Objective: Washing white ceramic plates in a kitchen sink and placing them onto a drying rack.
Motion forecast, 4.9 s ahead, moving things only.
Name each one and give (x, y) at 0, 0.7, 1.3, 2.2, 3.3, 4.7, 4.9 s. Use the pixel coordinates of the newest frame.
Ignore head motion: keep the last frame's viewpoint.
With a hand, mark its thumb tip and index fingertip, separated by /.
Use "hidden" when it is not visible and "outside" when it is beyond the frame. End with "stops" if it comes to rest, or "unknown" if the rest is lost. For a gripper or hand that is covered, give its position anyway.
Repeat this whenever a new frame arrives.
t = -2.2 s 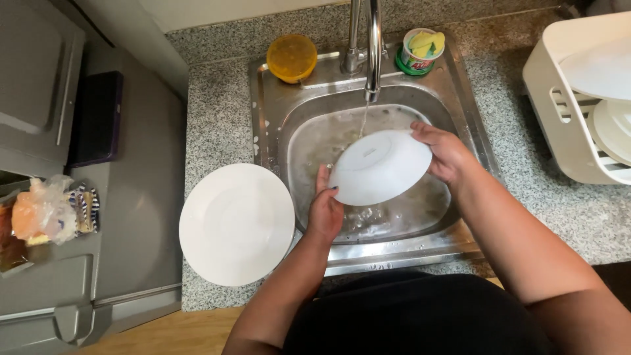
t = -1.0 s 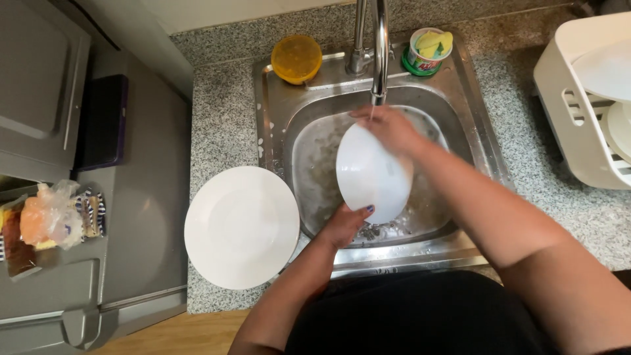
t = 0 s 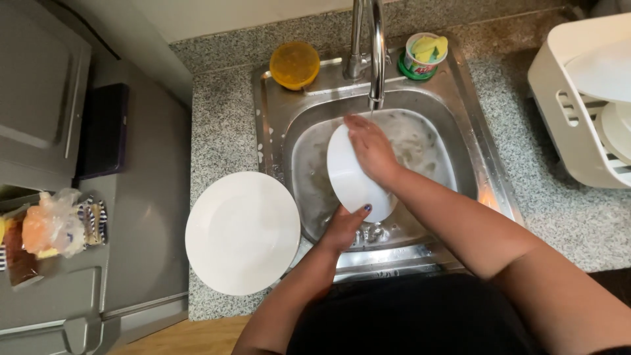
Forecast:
white shallow ceramic bowl: (360, 174) (343, 165) (377, 151) (370, 169) (376, 178) (352, 174) (356, 166)
left hand: (367, 207)/(368, 193) (342, 197)/(340, 182) (338, 184)/(352, 178) (344, 195)/(348, 184) (328, 188)/(344, 184) (314, 192)/(312, 181) (319, 191)/(322, 184)
right hand: (347, 141)/(338, 126) (349, 197)/(341, 169) (416, 118)/(408, 115) (372, 171)/(373, 140) (350, 195)/(336, 165) (386, 161)/(380, 152) (393, 143)/(389, 132)

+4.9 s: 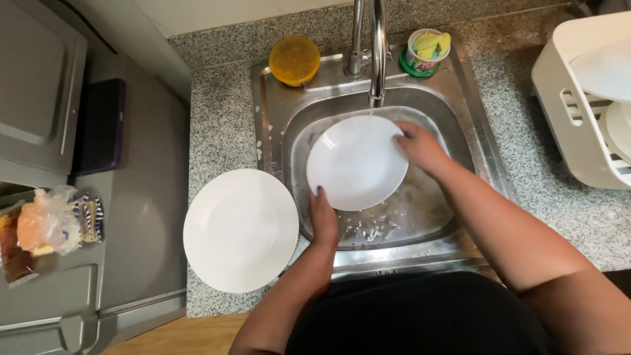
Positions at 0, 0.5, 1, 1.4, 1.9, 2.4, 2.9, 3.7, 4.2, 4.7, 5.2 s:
white shallow ceramic bowl: (357, 163) (355, 153) (330, 152) (365, 158) (386, 166) (366, 166) (362, 168) (493, 128) outside (610, 119) (615, 110)
left hand: (319, 187)/(322, 181) (344, 188)/(338, 174) (329, 190)/(319, 175) (316, 185)/(342, 179) (341, 190)/(355, 182) (330, 189)/(317, 171) (334, 189)/(312, 179) (473, 132)/(451, 98) outside/(624, 28) outside/(594, 48) outside
right hand: (395, 140)/(392, 129) (397, 136)/(390, 123) (358, 199)/(346, 176) (412, 143)/(416, 112) (422, 131)/(421, 124) (400, 140)/(392, 125) (399, 157)/(398, 137) (617, 151)/(619, 137) outside outside outside

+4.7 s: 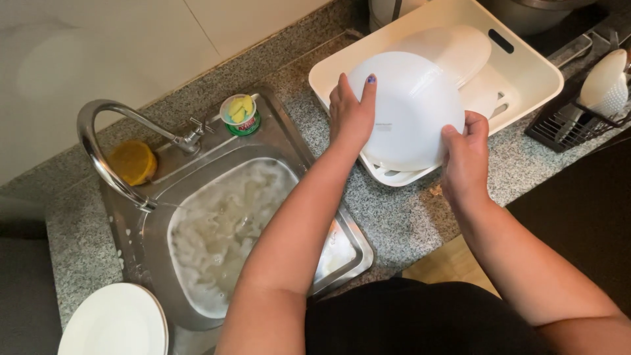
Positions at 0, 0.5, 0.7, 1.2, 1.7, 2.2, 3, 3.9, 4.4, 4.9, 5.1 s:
white flat ceramic plate: (112, 338) (112, 338) (112, 338) (112, 338) (120, 339) (126, 336) (212, 218) (233, 215) (235, 228) (243, 216) (244, 212)
left hand: (373, 80)/(339, 74) (374, 101)/(333, 73) (321, 151)/(299, 120) (152, 284)/(121, 271) (100, 324)/(74, 324) (89, 324)/(64, 335) (203, 261)/(179, 249) (213, 257)/(213, 248) (207, 260)/(209, 252) (231, 252)/(233, 250) (242, 254)/(242, 251)
right hand: (449, 127)/(456, 115) (434, 147)/(448, 124) (346, 177)/(336, 164) (179, 289)/(163, 280) (157, 300)/(157, 279) (156, 288)/(157, 275) (268, 188)/(267, 185) (281, 203)/(280, 198) (281, 205)/(279, 205) (281, 203)/(278, 200) (282, 200)/(277, 194)

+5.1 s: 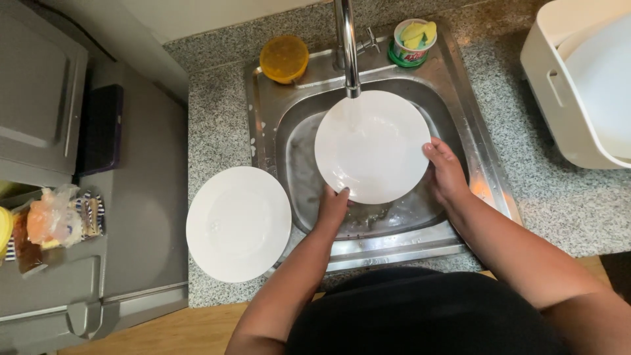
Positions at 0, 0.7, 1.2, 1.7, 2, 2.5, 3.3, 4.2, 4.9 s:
white flat ceramic plate: (373, 147) (368, 146) (359, 153) (362, 157) (376, 148) (389, 135) (347, 154) (347, 151) (361, 151)
left hand: (347, 188)/(343, 186) (346, 181)/(343, 169) (349, 186)/(346, 175) (338, 180)/(348, 174) (354, 183)/(364, 183) (357, 191)/(360, 183) (323, 178)/(336, 169) (320, 180)/(337, 173) (315, 173)/(338, 168)
right hand: (426, 145)/(419, 139) (424, 147)/(413, 144) (413, 153)/(403, 151) (413, 151)/(403, 146) (427, 146)/(416, 134) (450, 133)/(426, 129) (347, 194)/(339, 162) (350, 156)/(347, 123) (400, 129)/(407, 104)

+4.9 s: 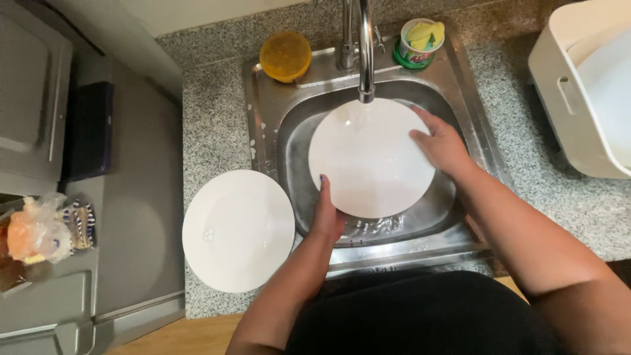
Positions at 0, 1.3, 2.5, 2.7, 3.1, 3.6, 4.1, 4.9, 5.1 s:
white flat ceramic plate: (372, 158) (401, 153) (367, 162) (365, 162) (356, 160) (373, 155) (372, 178) (348, 165) (355, 167)
left hand: (321, 178)/(344, 172) (343, 185)/(343, 162) (360, 198)/(361, 184) (359, 199)/(359, 186) (355, 198)/(355, 183) (345, 191)/(366, 188) (369, 215)/(372, 196) (364, 207)/(358, 184) (369, 209)/(368, 191)
right hand: (410, 135)/(417, 109) (452, 114)/(438, 107) (351, 148)/(341, 123) (348, 166)/(333, 139) (337, 176)/(324, 147) (369, 118)/(374, 96) (334, 189)/(324, 157) (333, 178)/(323, 149) (365, 130)/(362, 115)

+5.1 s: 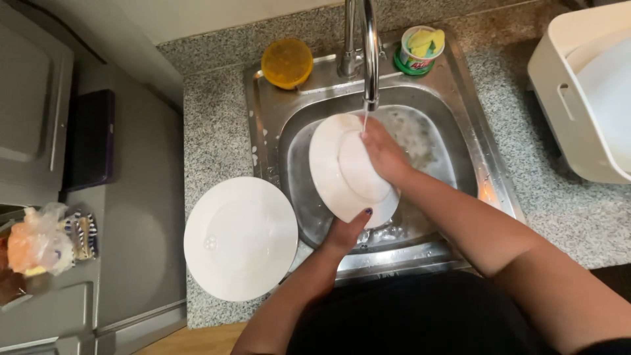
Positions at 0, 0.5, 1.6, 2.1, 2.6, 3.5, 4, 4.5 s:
white flat ceramic plate: (354, 171) (349, 166) (391, 170) (385, 170) (363, 168) (351, 163) (379, 175) (367, 166)
left hand: (368, 213)/(367, 194) (356, 206)/(355, 193) (327, 191)/(330, 174) (329, 186)/(348, 181) (327, 189)/(340, 182) (322, 189)/(339, 180) (328, 190)/(348, 183) (321, 188)/(343, 180)
right hand: (363, 134)/(359, 119) (388, 145)/(394, 128) (433, 140)/(420, 122) (415, 119)/(406, 113) (357, 204)/(341, 171) (353, 230)/(334, 200) (347, 173)/(347, 135) (408, 142)/(417, 115)

